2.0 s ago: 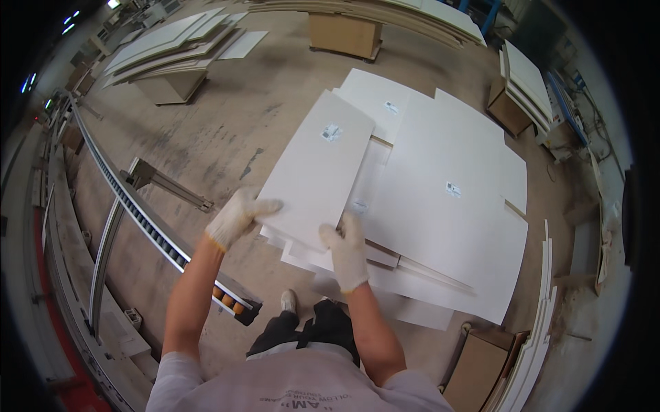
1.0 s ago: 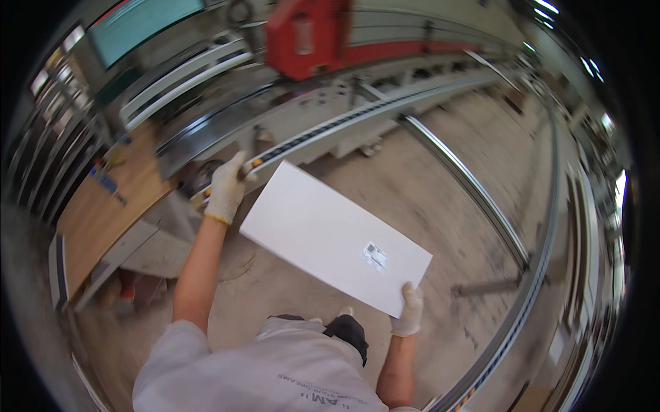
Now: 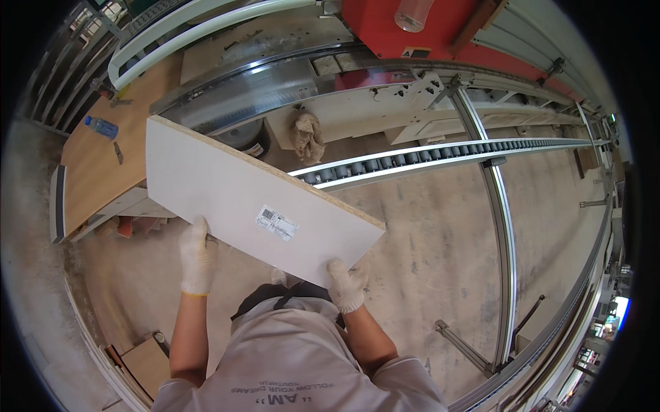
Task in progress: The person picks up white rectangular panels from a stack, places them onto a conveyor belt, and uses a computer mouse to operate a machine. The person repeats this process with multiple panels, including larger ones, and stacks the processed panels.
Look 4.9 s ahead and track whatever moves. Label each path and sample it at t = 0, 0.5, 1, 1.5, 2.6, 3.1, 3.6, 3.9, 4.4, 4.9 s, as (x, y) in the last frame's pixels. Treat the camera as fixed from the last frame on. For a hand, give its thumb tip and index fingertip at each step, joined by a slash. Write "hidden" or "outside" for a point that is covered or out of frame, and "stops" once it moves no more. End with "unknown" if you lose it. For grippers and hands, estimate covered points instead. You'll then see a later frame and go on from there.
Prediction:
small white rectangular panel: (253, 201) (224, 162) (199, 156) (199, 156) (217, 164) (227, 171) stops
gray utility knife: (118, 152) (118, 152) (118, 152) (50, 191) (133, 197) (283, 201) (285, 193) stops
left hand: (197, 215)/(214, 228) (84, 204)/(94, 211) (76, 274)/(80, 276) (89, 307)/(92, 314) (151, 160)/(155, 172) (223, 145)/(224, 158) (228, 141)/(228, 153) stops
right hand: (331, 258)/(324, 250) (126, 246)/(141, 235) (88, 282)/(97, 279) (51, 196)/(53, 188) (131, 211)/(137, 182) (274, 205)/(285, 197) (276, 194)/(286, 197) stops

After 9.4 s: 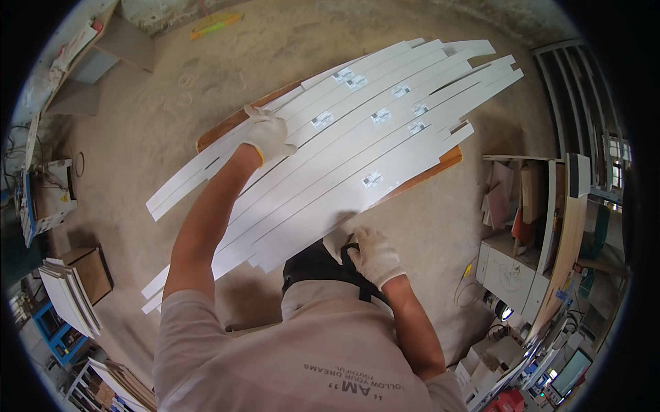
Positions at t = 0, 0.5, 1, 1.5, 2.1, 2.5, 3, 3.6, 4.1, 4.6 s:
bunch of long narrow white strips: (321, 110) (316, 109) (312, 115) (311, 124) (401, 164) (515, 282) (490, 379) (482, 396) stops
left hand: (290, 152)/(271, 126) (287, 154)/(269, 124) (276, 159)/(258, 131) (281, 177)/(265, 149) (422, 281)/(428, 277) (495, 376)/(509, 374) (491, 400)/(497, 393) (483, 411)/(486, 406) outside outside/(487, 411)
right hand: (354, 249)/(358, 234) (338, 245)/(341, 227) (281, 155)/(278, 160) (278, 158)/(277, 148) (443, 279)/(435, 258) (506, 377)/(507, 373) (499, 398)/(500, 396) (489, 409)/(490, 407) outside (487, 411)/(487, 409)

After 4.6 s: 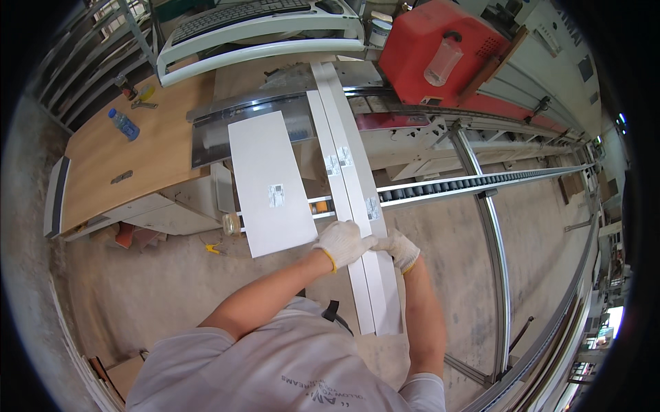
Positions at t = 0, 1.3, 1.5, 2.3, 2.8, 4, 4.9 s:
small white rectangular panel: (270, 185) (270, 185) (270, 185) (270, 185) (270, 185) (276, 133) (284, 128)
bunch of long narrow white strips: (356, 201) (358, 160) (355, 153) (326, 123) (332, 121) (318, 121) (322, 109)
left hand: (371, 247)/(366, 243) (346, 126)/(348, 119) (346, 121)/(341, 114) (321, 104)/(317, 101) (325, 100)/(324, 96) (261, 113)/(260, 128) (272, 105)/(274, 114)
right hand: (369, 244)/(361, 234) (390, 206)/(392, 215) (369, 139)/(383, 129) (321, 113)/(326, 116) (322, 113)/(344, 97) (304, 119)/(329, 95) (316, 97)/(333, 98)

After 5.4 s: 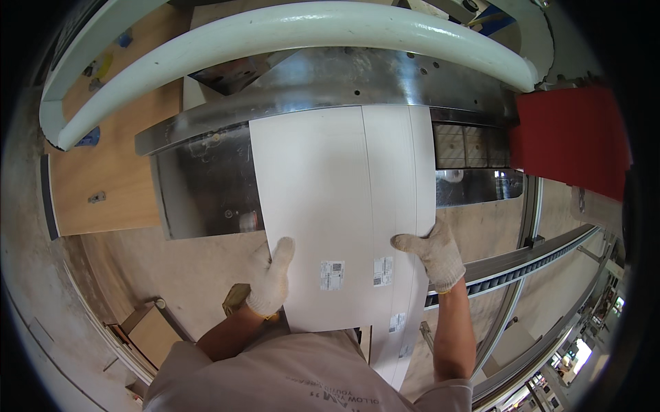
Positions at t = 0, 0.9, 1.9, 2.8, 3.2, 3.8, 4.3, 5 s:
small white rectangular panel: (315, 221) (318, 215) (367, 202) (483, 208) (511, 204) (541, 197) (564, 198) hidden
bunch of long narrow white strips: (400, 252) (402, 226) (491, 221) (565, 234) (573, 235) (583, 239) (597, 265) hidden
left hand: (284, 240)/(297, 236) (282, 209)/(294, 213) (430, 202)/(424, 203) (560, 212)/(548, 213) (574, 215)/(560, 219) (587, 208)/(577, 214) (594, 224)/(583, 224) outside
right hand: (394, 239)/(396, 221) (396, 203)/(400, 191) (503, 207)/(497, 198) (573, 216)/(569, 206) (581, 220)/(576, 216) (589, 211)/(586, 208) (595, 243)/(598, 244) outside

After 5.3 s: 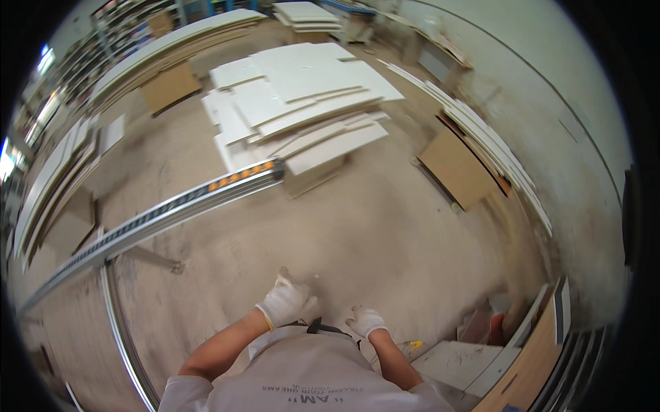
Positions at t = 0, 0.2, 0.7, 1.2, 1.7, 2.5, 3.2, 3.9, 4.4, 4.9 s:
large white panel: (304, 72) (304, 72) (304, 72) (339, 41) (319, 42) (418, 96) (459, 134) (484, 155) (494, 180) (494, 182)
left hand: (315, 305)/(299, 298) (348, 221)/(339, 212) (391, 106)/(386, 106) (324, 57)/(322, 56) (316, 56)/(313, 58) (386, 83)/(384, 85) (418, 105)/(419, 109) (460, 132)/(452, 132) (468, 148)/(460, 152) (469, 157)/(463, 155)
right hand: (347, 321)/(354, 312) (371, 252)/(376, 250) (410, 145)/(413, 150) (382, 60)/(383, 59) (348, 49)/(353, 47) (433, 114)/(431, 121) (477, 158)/(476, 164) (501, 182)/(497, 189) (504, 205)/(502, 210) (498, 194)/(496, 201)

